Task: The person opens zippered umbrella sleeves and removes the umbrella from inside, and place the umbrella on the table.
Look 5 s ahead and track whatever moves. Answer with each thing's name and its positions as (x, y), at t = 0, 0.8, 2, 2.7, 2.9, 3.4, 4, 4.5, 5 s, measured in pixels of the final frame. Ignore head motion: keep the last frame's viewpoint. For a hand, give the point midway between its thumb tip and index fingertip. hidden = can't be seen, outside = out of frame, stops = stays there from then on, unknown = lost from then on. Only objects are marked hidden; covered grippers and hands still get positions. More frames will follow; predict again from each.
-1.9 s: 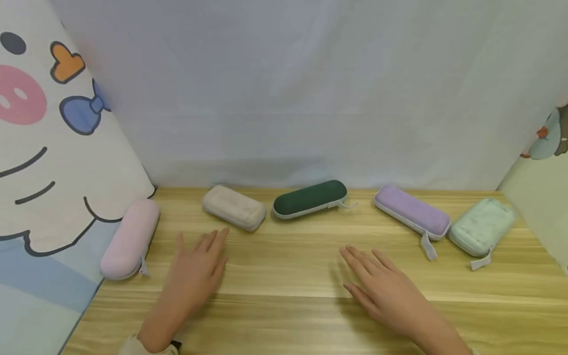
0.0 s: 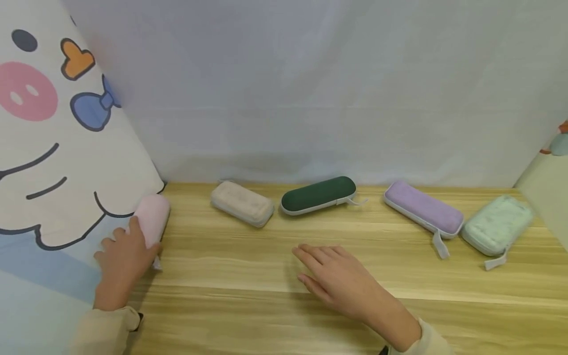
pink zippered umbrella case: (142, 231) (152, 247) (255, 268) (309, 274) (317, 274) (324, 262) stops
left hand: (151, 230) (155, 241) (248, 263) (296, 268) (301, 267) (296, 256) (273, 270) (282, 281) (290, 279)
right hand: (291, 258) (286, 259) (291, 260) (325, 262) (331, 265) (341, 258) (341, 257) unknown

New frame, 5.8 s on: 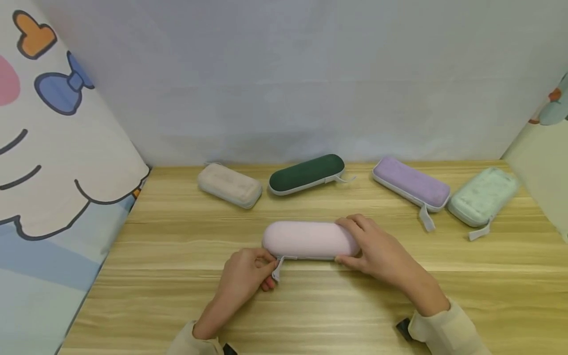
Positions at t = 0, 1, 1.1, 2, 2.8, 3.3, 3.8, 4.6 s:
pink zippered umbrella case: (311, 240) (313, 241) (312, 241) (312, 241) (313, 241) (312, 246) (313, 263) (313, 265)
left hand: (276, 259) (262, 258) (261, 257) (255, 251) (252, 245) (252, 239) (247, 229) (258, 267)
right hand: (329, 236) (329, 237) (329, 237) (328, 238) (328, 241) (329, 247) (332, 254) (332, 256)

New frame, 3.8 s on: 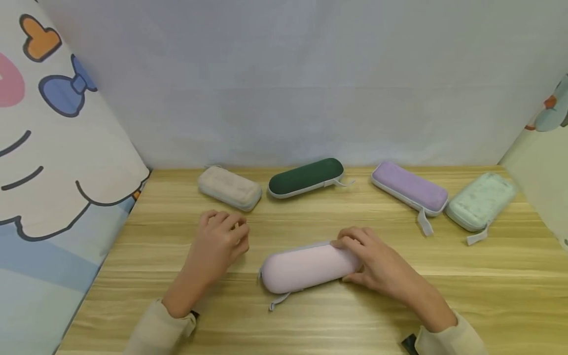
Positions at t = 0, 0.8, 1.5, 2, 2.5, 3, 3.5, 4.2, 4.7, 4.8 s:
left hand: (247, 231) (257, 270) (253, 263) (252, 261) (254, 254) (260, 248) (272, 244) (289, 239) (301, 240) (303, 240)

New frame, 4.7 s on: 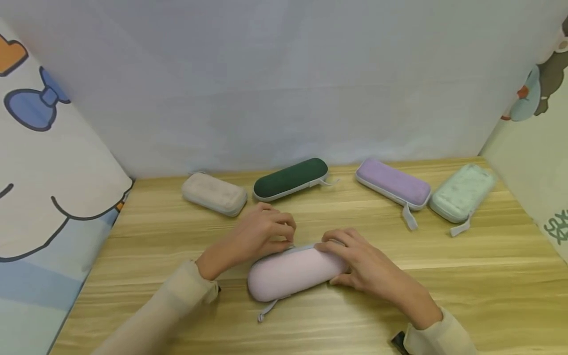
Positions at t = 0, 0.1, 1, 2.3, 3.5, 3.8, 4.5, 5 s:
pink zippered umbrella case: (298, 271) (298, 273) (305, 280) (305, 288) (306, 294) (310, 297) stops
left hand: (288, 242) (290, 243) (283, 253) (279, 261) (274, 246) (272, 250) stops
right hand: (317, 261) (318, 261) (326, 246) (300, 256) (296, 265) (297, 268) (295, 270) (295, 272)

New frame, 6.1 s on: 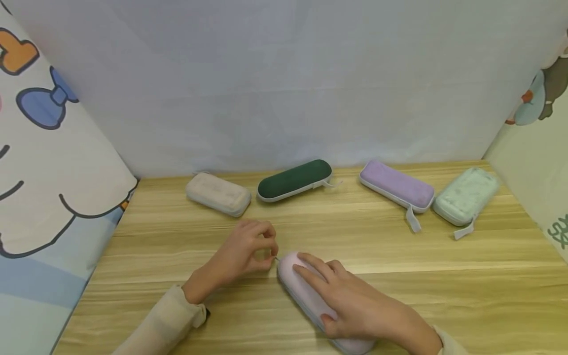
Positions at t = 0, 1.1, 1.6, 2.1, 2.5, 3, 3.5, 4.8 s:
pink zippered umbrella case: (324, 302) (328, 293) (327, 292) (327, 292) (327, 292) (326, 294) (327, 294) (334, 287)
left hand: (270, 252) (274, 254) (278, 255) (276, 260) (282, 260) (282, 264) (277, 262) (287, 261)
right hand: (303, 286) (308, 286) (319, 283) (318, 283) (318, 284) (318, 286) (318, 285) (330, 284)

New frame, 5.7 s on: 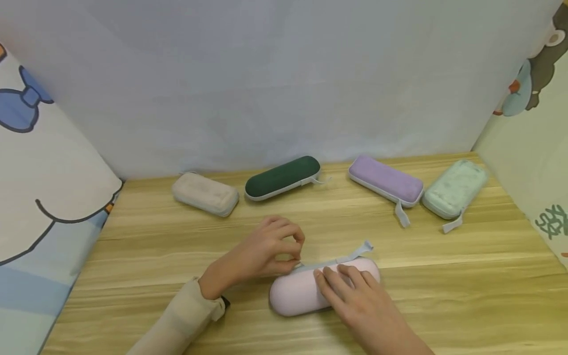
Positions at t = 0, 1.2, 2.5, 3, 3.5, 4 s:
pink zippered umbrella case: (325, 286) (324, 286) (321, 277) (305, 262) (307, 262) (309, 258)
left hand: (292, 257) (321, 251) (287, 262) (278, 256) (276, 253) (266, 229)
right hand: (319, 281) (320, 283) (318, 271) (306, 254) (321, 251) (330, 229)

